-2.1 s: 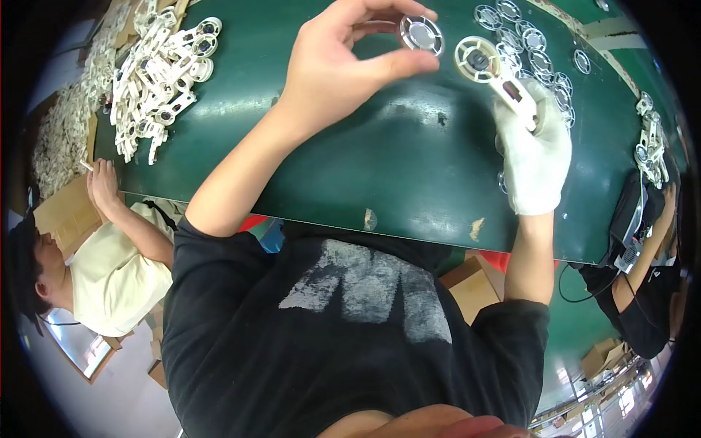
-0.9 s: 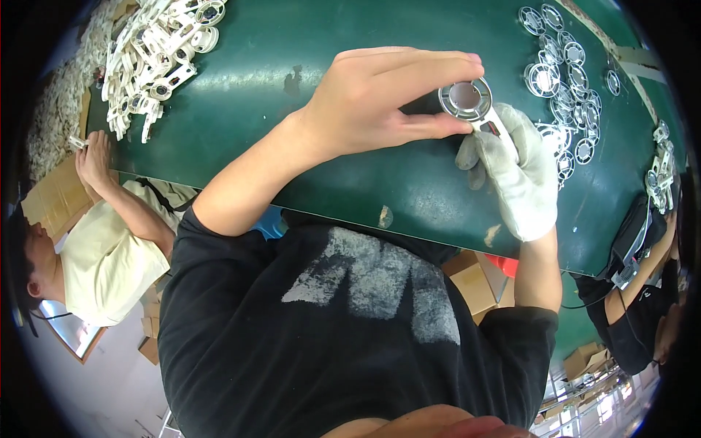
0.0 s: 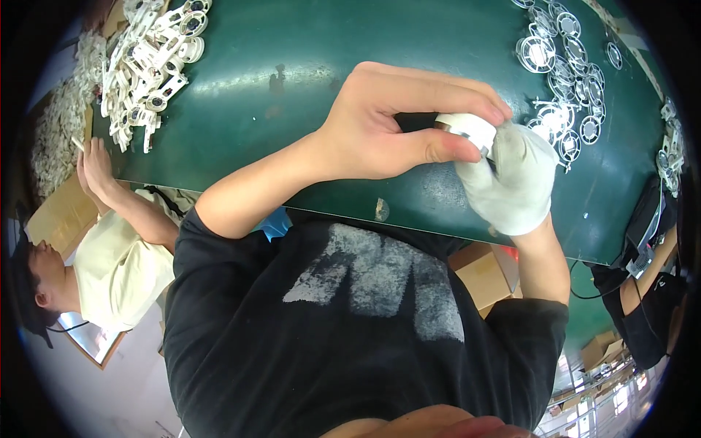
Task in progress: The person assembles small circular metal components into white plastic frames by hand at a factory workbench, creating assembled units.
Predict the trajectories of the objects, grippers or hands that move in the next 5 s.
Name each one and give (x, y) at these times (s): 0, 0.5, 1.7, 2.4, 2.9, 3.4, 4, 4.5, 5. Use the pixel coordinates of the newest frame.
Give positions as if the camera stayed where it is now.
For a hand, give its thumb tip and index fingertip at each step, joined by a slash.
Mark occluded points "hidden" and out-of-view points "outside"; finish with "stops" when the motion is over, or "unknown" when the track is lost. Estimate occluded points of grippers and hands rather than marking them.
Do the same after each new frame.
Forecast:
round metal grille: (460, 134) outside hidden hidden hidden hidden hidden hidden hidden
white plastic fan frame: hidden hidden (618, 91) (484, 123) (482, 128) (467, 120) outside hidden hidden
round metal grille: hidden hidden (538, 47) (466, 104) (459, 112) (454, 120) outside hidden hidden
left hand: (471, 156)/(496, 117) outside (536, 67)/(552, 36) (460, 126)/(488, 78) (453, 144)/(499, 104) (469, 138)/(494, 105) outside (197, 15)/(185, 11) (445, 14)/(440, 0)
right hand: (445, 146)/(474, 136) (482, 98)/(483, 68) (592, 78)/(602, 78) (464, 120)/(469, 107) (453, 145)/(459, 149) (442, 138)/(467, 137) (471, 112)/(482, 63) (456, 116)/(464, 77) (452, 114)/(492, 53)

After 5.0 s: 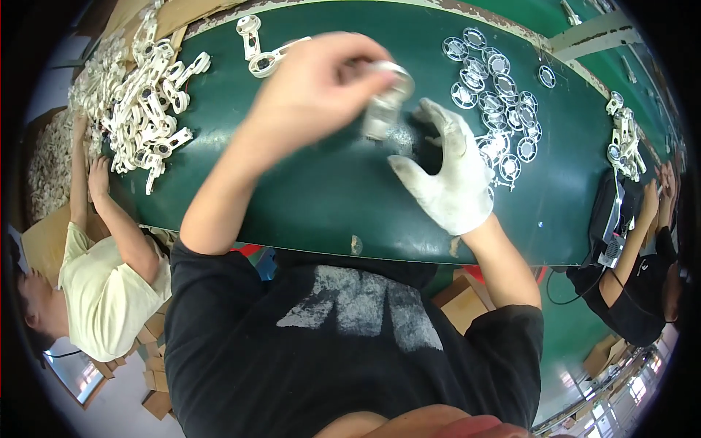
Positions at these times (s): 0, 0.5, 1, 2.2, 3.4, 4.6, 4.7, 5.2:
white plastic fan frame: (387, 101) (511, 99) (446, 135) (428, 166) hidden hidden hidden hidden
round metal grille: hidden (424, 115) (397, 127) (410, 154) hidden hidden hidden hidden
white plastic fan frame: (276, 58) (276, 58) (276, 58) (276, 58) (275, 60) (432, 146) (425, 149) (433, 155)
round metal grille: hidden (442, 99) (396, 98) (396, 98) (396, 98) (415, 128) (410, 132) (416, 140)
left hand: (387, 80)/(384, 68) (425, 130)/(423, 105) (387, 152)/(397, 100) (398, 181)/(426, 133) (272, 72)/(259, 51) (408, 145)/(424, 107) (404, 152)/(422, 111) (402, 162)/(425, 119)
right hand: (400, 159)/(425, 104) (484, 109)/(496, 102) (433, 139)/(436, 129) (409, 165)/(416, 153) (401, 164)/(402, 143) (418, 150)/(427, 122) (415, 151)/(424, 121) (414, 161)/(420, 147)

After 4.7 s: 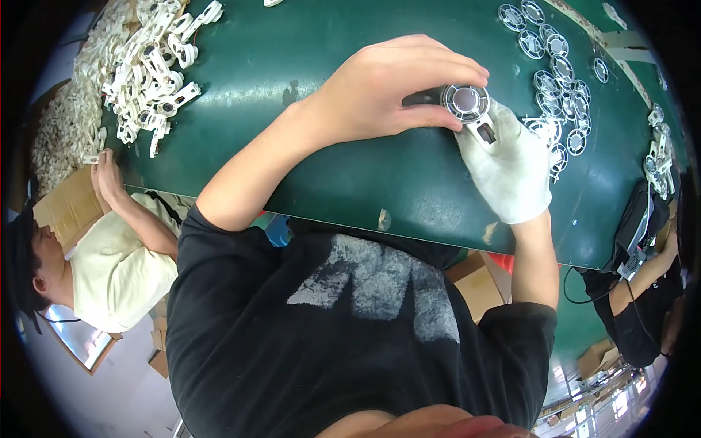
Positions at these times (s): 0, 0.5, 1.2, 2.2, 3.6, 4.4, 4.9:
white plastic fan frame: (273, 2) (273, 2) (273, 2) (543, 115) (468, 117) (479, 122) (479, 129)
round metal grille: hidden hidden hidden hidden (452, 23) (457, 102) (456, 112)
left hand: (452, 122)/(480, 80) (447, 132)/(480, 89) (469, 123)/(485, 105) (529, 65)/(536, 58) (460, 46)/(454, 18) (458, 130)/(463, 79) (454, 138)/(464, 85)
right hand: (461, 122)/(473, 90) (460, 133)/(465, 118) (443, 133)/(455, 117) (503, 95)/(524, 72) (472, 124)/(475, 97) (469, 129)/(483, 98) (460, 140)/(477, 107)

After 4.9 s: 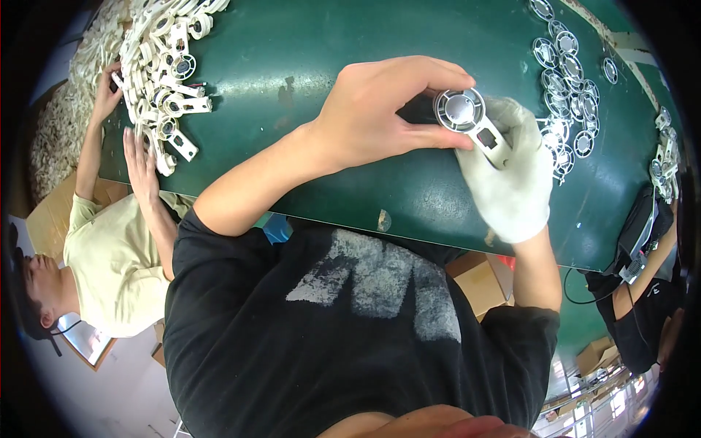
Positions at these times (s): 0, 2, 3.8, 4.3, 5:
white plastic fan frame: hidden (644, 128) (487, 139) (463, 133) hidden
round metal grille: hidden hidden (468, 126) (457, 140) hidden
left hand: (457, 135)/(467, 80) (515, 177)/(547, 169) (450, 141)/(481, 107) (463, 150)/(483, 120) outside
right hand: (463, 137)/(481, 103) (630, 118)/(625, 103) (461, 139)/(468, 107) (438, 154)/(437, 127) (464, 130)/(460, 105)

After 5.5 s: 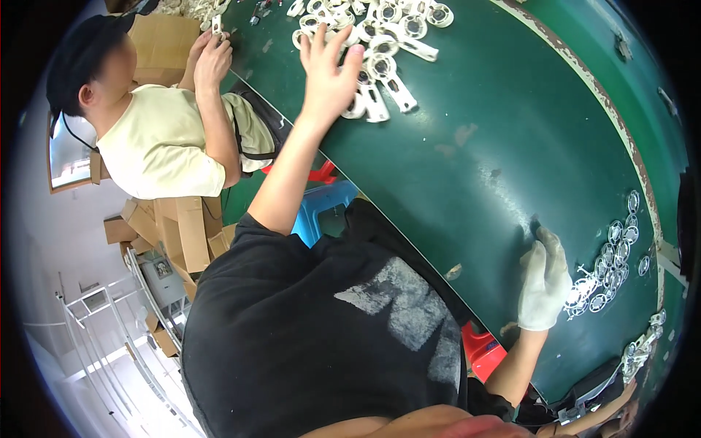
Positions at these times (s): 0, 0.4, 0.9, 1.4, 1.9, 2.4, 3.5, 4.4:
white plastic fan frame: hidden (466, 87) (553, 232) (624, 306) (601, 265) (563, 273) (609, 165) hidden
round metal grille: hidden hidden hidden hidden (613, 234) (570, 261) hidden hidden
white plastic fan frame: hidden (480, 142) (533, 208) (567, 269) (567, 269) (567, 269) (567, 269) (544, 266)
round metal grille: hidden hidden hidden hidden hidden hidden (636, 213) (631, 198)
left hand: (365, 54)/(352, 29) (452, 111)/(489, 98) (537, 240)/(560, 218) (600, 225)/(617, 217) (603, 247)/(627, 236) (548, 261)/(587, 259) (607, 107)/(602, 106) (615, 192)/(632, 182)
right hand: (537, 246)/(541, 230) (544, 245)/(552, 226) (546, 244)/(561, 221) (633, 325)/(635, 293) (588, 255)/(598, 246) (553, 259)/(562, 246) (546, 247)/(575, 236) (547, 262)/(555, 247)

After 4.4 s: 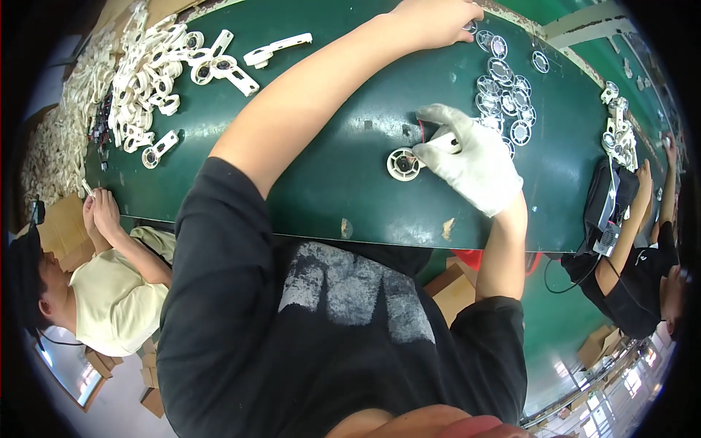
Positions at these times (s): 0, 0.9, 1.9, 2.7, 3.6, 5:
white plastic fan frame: (425, 154) (420, 127) (413, 140) (403, 148) hidden hidden
round metal grille: (470, 25) (386, 124) (390, 130) (393, 149) hidden hidden
white plastic fan frame: (311, 83) (311, 83) (311, 83) (311, 83) (370, 115) (433, 140)
left hand: (455, 36)/(463, 13) (395, 156)/(397, 100) (383, 156)/(405, 112) (407, 169)/(421, 143) (341, 120)/(368, 83) (402, 146)/(425, 120)
right hand: (427, 149)/(429, 129) (427, 121)/(424, 112) (426, 138)/(424, 126) (390, 170)/(393, 145) (395, 138)/(408, 98) (424, 141)/(428, 119)

